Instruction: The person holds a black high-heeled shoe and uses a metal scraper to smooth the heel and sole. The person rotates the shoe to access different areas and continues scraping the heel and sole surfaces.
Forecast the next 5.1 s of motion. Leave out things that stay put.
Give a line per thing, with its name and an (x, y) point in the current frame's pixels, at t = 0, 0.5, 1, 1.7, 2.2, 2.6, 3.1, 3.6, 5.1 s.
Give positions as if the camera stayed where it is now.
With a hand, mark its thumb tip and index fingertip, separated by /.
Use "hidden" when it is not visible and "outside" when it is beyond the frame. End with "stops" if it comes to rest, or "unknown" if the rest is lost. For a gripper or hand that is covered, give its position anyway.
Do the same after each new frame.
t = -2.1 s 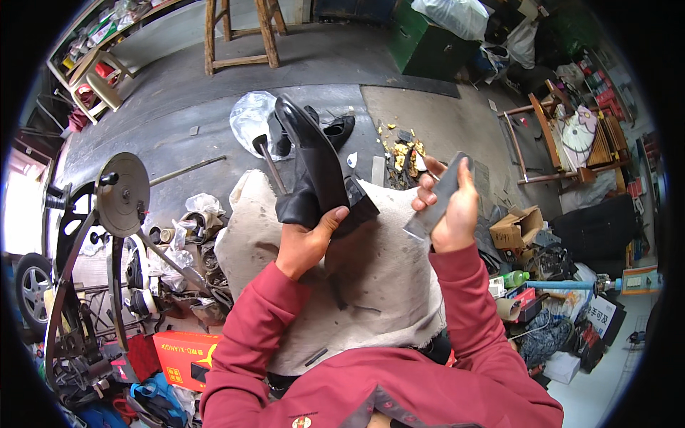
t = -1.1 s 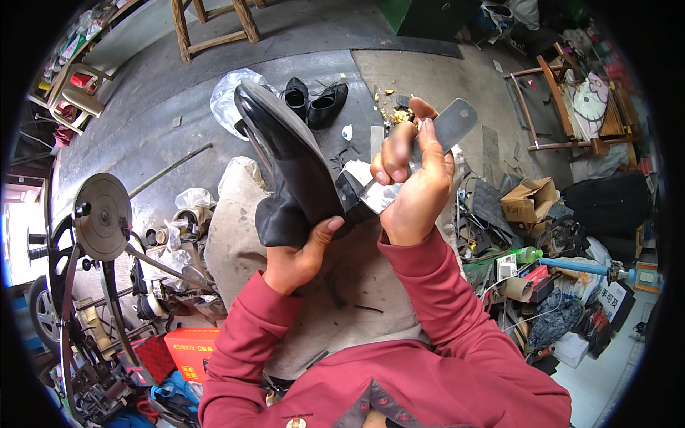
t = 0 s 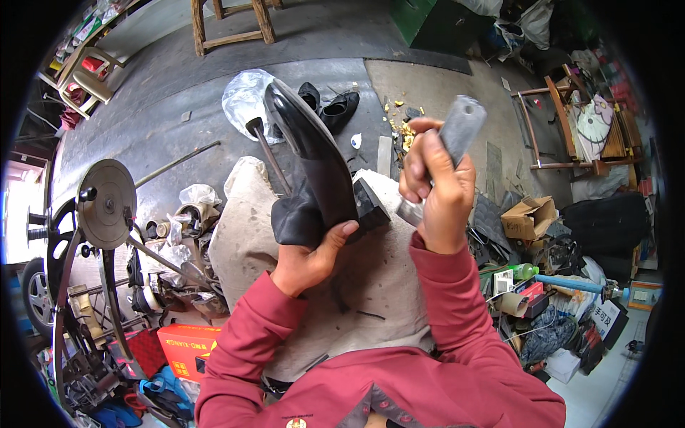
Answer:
black high-heeled ankle boot: (321, 177) (324, 175) (326, 174) (321, 181) (321, 201) (318, 194) (319, 190) (321, 192) (319, 207)
flat metal scraper blade: (441, 159) (394, 194) (417, 197) (441, 191) (399, 203) (408, 208) (412, 212) (406, 212) (415, 215)
left hand: (354, 223)/(350, 208) (354, 220)/(351, 195) (355, 215)/(349, 185) (336, 204)/(333, 181) (291, 187)/(310, 178) (243, 203)/(293, 175) (312, 230)/(307, 185) (317, 234)/(310, 188) (293, 200)/(310, 188)
right hand: (432, 136)/(413, 126) (385, 203)/(383, 197) (396, 205)/(401, 202) (427, 171)/(413, 170) (370, 212)/(363, 178) (385, 192)/(379, 181) (391, 192)/(386, 190) (385, 195)/(383, 201) (389, 203)/(380, 196)

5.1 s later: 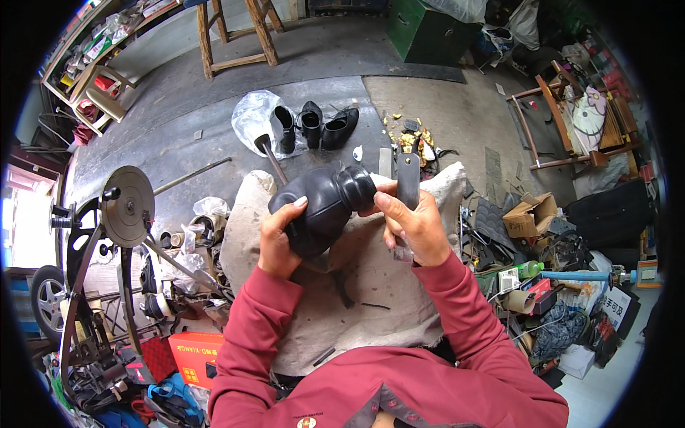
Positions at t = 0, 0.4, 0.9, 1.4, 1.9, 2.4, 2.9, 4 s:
black high-heeled ankle boot: (321, 203) (320, 198) (354, 197) (357, 195) (364, 171) (365, 167) stops
flat metal scraper blade: (407, 205) (403, 208) (437, 233) (464, 219) (442, 173) (429, 160) (424, 159) (435, 161)
left hand: (298, 199)/(313, 189) (311, 207)/(317, 187) (365, 244)/(354, 200) (363, 215)/(356, 190) (372, 189)/(362, 163) (373, 172)/(364, 161) stops
right hand: (381, 195)/(375, 192) (383, 193)/(375, 197) (413, 228)/(407, 221) (480, 190)/(442, 192) (455, 146)/(437, 133) (442, 129)/(432, 119) (438, 126)/(425, 118) (452, 130)/(438, 121)

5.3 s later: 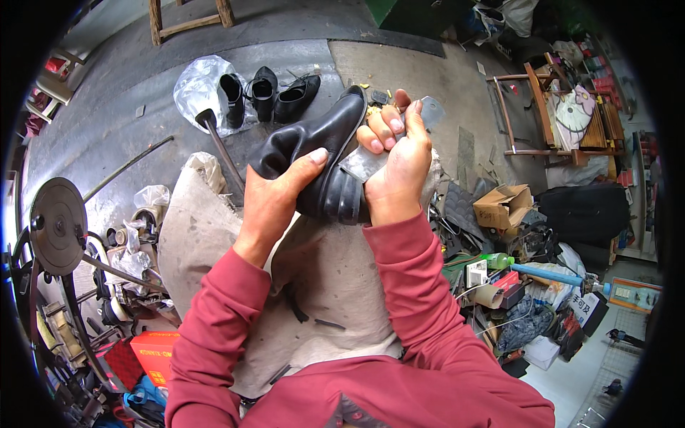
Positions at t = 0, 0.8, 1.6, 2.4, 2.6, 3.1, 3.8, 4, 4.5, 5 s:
flat metal scraper blade: (392, 140) (408, 154) (417, 168) (397, 139) (394, 137) (389, 133) (394, 137) (395, 140) (395, 148) (407, 187)
left hand: (323, 153)/(319, 137) (316, 145)/(320, 148) (345, 167)/(325, 148) (333, 151)/(325, 140) (330, 150)/(323, 136) stops
right hand: (424, 101)/(400, 92) (432, 122)/(420, 112) (438, 134)/(427, 126) (426, 102)/(407, 97) (423, 100)/(401, 94) (421, 96)/(396, 90) (424, 100)/(397, 93) (426, 100)/(399, 94) (429, 106)/(397, 100) (422, 145)/(400, 145)

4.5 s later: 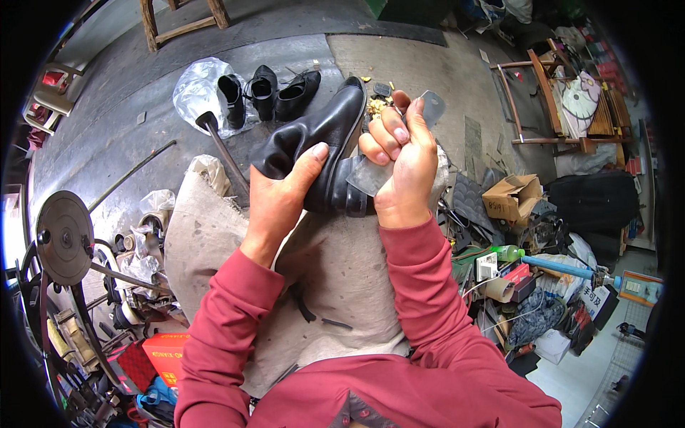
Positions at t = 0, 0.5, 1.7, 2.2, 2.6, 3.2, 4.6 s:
black high-heeled ankle boot: (321, 147) (324, 152) (268, 193) (240, 215) (234, 229) (262, 244) (231, 215)
flat metal scraper blade: (396, 143) (409, 184) (403, 215) (342, 224) (331, 220) (394, 222) (491, 219)
left hand: (325, 147)/(319, 133) (324, 146)/(320, 135) (218, 177)/(245, 157) (186, 217)/(211, 194) (183, 222)/(207, 202) (208, 262)/(240, 206) (201, 228)/(211, 194)
right hand: (429, 98)/(396, 93) (423, 139)/(400, 141) (370, 205)/(356, 187) (299, 223)/(289, 185) (286, 212)/(275, 193) (355, 202)/(350, 222) (496, 199)/(487, 188)

